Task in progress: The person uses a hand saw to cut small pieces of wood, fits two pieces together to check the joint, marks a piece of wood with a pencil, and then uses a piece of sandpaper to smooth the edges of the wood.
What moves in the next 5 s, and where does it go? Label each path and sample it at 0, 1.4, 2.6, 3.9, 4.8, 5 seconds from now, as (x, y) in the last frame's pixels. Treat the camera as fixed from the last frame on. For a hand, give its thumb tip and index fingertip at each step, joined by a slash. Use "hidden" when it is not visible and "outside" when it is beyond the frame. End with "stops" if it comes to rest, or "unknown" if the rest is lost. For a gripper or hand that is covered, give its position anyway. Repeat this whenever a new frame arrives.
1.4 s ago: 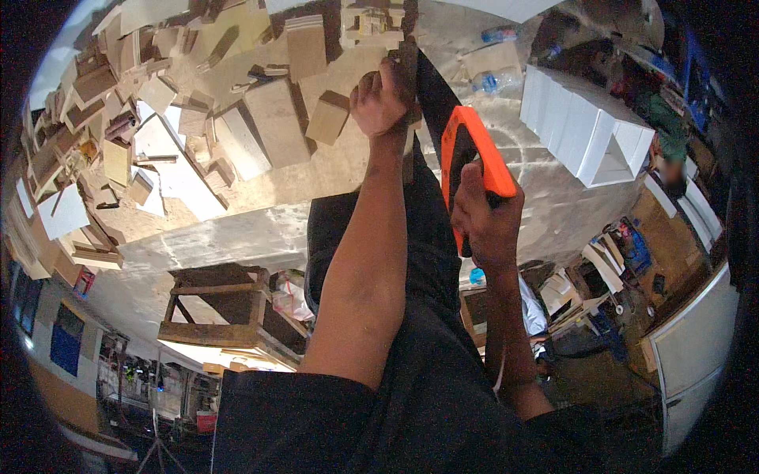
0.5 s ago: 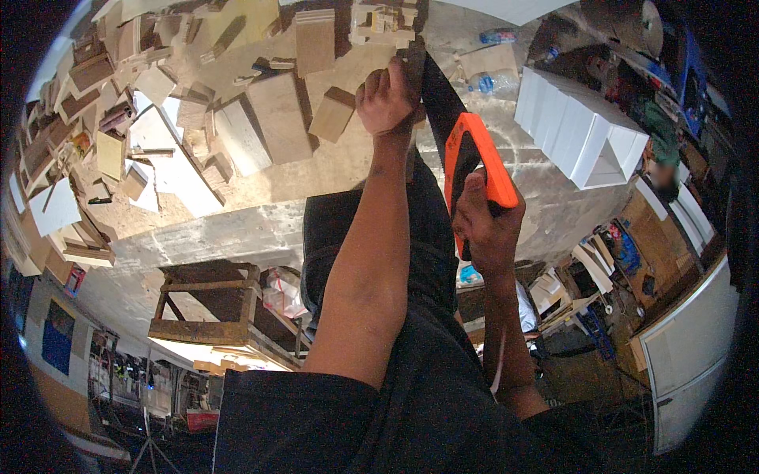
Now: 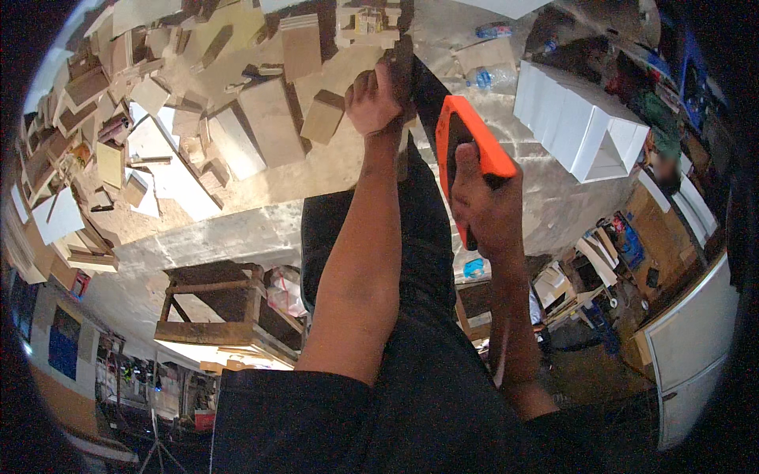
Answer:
hand saw with orange handle: (453, 123) (440, 107) (432, 131) (421, 97) (519, 137) (535, 142)
small plywood block: (401, 69) (402, 73) (405, 75) (390, 67) (486, 144) (497, 149)
left hand: (396, 72)/(385, 63) (400, 79)/(388, 60) (398, 73)/(387, 61) (381, 75)/(371, 65) (490, 158)/(486, 153) (496, 162)/(494, 159)
right hand: (455, 149)/(455, 161) (439, 129)/(440, 146) (422, 135)/(427, 154) (407, 112)/(412, 109) (499, 171)/(497, 168) (511, 174)/(510, 169)

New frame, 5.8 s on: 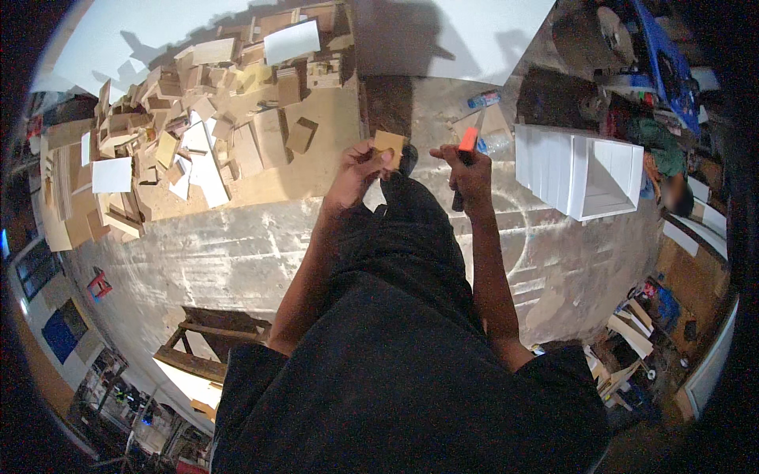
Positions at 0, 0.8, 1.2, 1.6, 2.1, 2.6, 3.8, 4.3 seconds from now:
hand saw with orange handle: (471, 136) (421, 172) (437, 185) (431, 131) (78, 227) (100, 223) (132, 206) (132, 206)
small plywood block: (388, 147) (352, 161) (322, 179) (290, 195) (262, 192) (194, 235) (191, 233) (184, 220)
left hand: (385, 154)/(388, 150) (354, 172)/(358, 171) (324, 184)/(324, 187) (293, 196)/(294, 199) (259, 196)/(262, 195) (192, 233)/(195, 226) (190, 233)/(195, 234) (183, 220)/(189, 215)
right hand: (442, 148)/(441, 152) (432, 173)/(434, 176) (439, 183)/(442, 184) (466, 153)/(461, 164) (231, 275)/(234, 277) (144, 243)/(129, 234) (170, 201)/(167, 198) (273, 166)/(278, 159)

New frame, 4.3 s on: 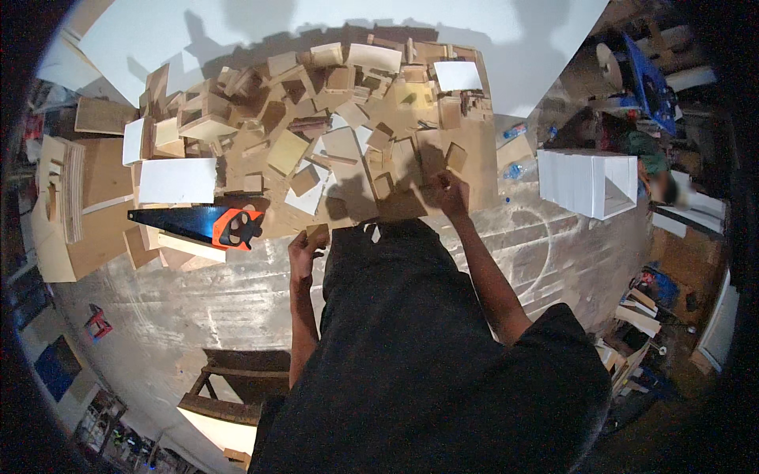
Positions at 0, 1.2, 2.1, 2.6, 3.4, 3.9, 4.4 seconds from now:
small plywood block: (317, 236) (443, 191) (291, 234) (266, 226) (278, 225) (314, 229) (340, 198)
flat wooden sanding block: (432, 152) (432, 152) (432, 152) (432, 152) (436, 152) (442, 164) (393, 222)
small rectangular wood piece: (455, 156) (474, 183) (328, 163) (320, 151) (335, 143) stops
left hand: (320, 236)/(321, 231) (445, 191)/(442, 181) (283, 234)/(291, 221) (258, 224)/(267, 216) (270, 224)/(277, 217) (308, 227)/(302, 211) (342, 215)/(351, 201)
right hand: (431, 181)/(435, 175) (466, 193)/(477, 174) (337, 184)/(329, 157) (318, 193)/(312, 167) (426, 169)/(444, 154) (460, 169)/(438, 166) (417, 248)/(407, 186)

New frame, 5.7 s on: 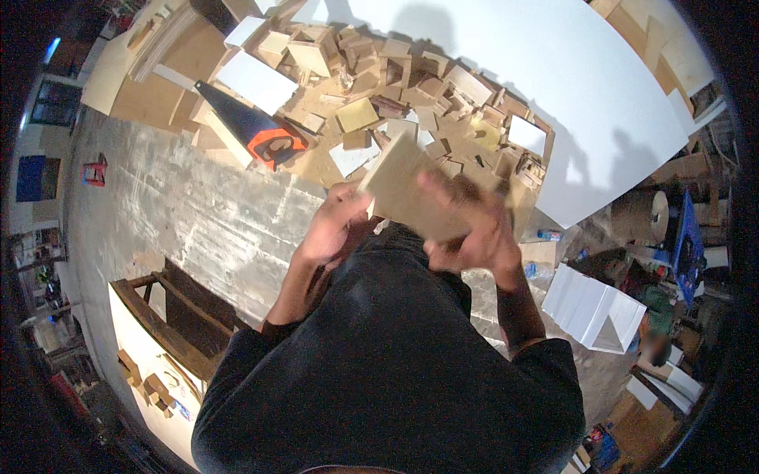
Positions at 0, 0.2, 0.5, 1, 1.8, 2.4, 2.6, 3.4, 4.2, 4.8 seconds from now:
small plywood block: (372, 197) (371, 196) (382, 187) (354, 141) (365, 148) (380, 165) (365, 163) (363, 175) (406, 166) (448, 170)
flat wooden sanding block: (415, 187) (415, 189) (424, 153) (430, 141) (416, 160) (422, 162) (439, 169) (441, 150) (471, 191) (502, 180)
left hand: (367, 178)/(386, 187) (365, 186)/(378, 191) (362, 180)/(378, 183) (321, 133)/(356, 111) (358, 136)/(358, 136) (365, 143)/(377, 144) (352, 146)/(365, 144) (353, 159)/(358, 156) (416, 176)/(415, 162) (453, 170)/(448, 153)
right hand: (435, 247)/(422, 177) (435, 241)/(426, 168) (435, 222)/(425, 150) (432, 201)/(452, 132) (416, 220)/(436, 150) (426, 228)/(431, 160) (435, 227)/(453, 164) (448, 194)/(459, 139) (474, 248)/(493, 185) (480, 241)/(505, 185)

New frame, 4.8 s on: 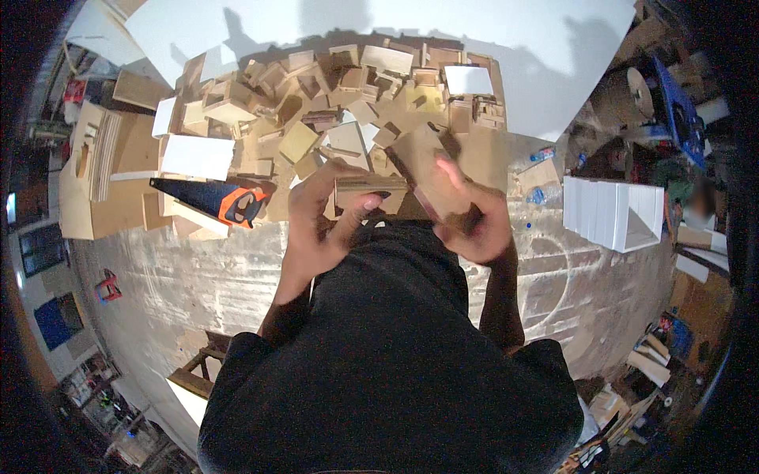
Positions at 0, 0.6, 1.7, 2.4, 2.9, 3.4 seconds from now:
small plywood block: (370, 193) (353, 172) (385, 216) (373, 201) (400, 207) (397, 187)
flat wooden sanding block: (432, 173) (452, 169) (411, 276) (441, 218) (447, 194) (435, 192)
left hand: (375, 192)/(363, 176) (357, 187)/(346, 164) (381, 199)/(385, 195) (378, 200)/(381, 176) (397, 202)/(403, 197) (406, 206)/(408, 167)
right hand: (441, 237)/(446, 166) (445, 213)/(445, 141) (431, 209)/(434, 206) (469, 189)/(427, 193) (425, 259)/(458, 189) (424, 235)/(452, 174)

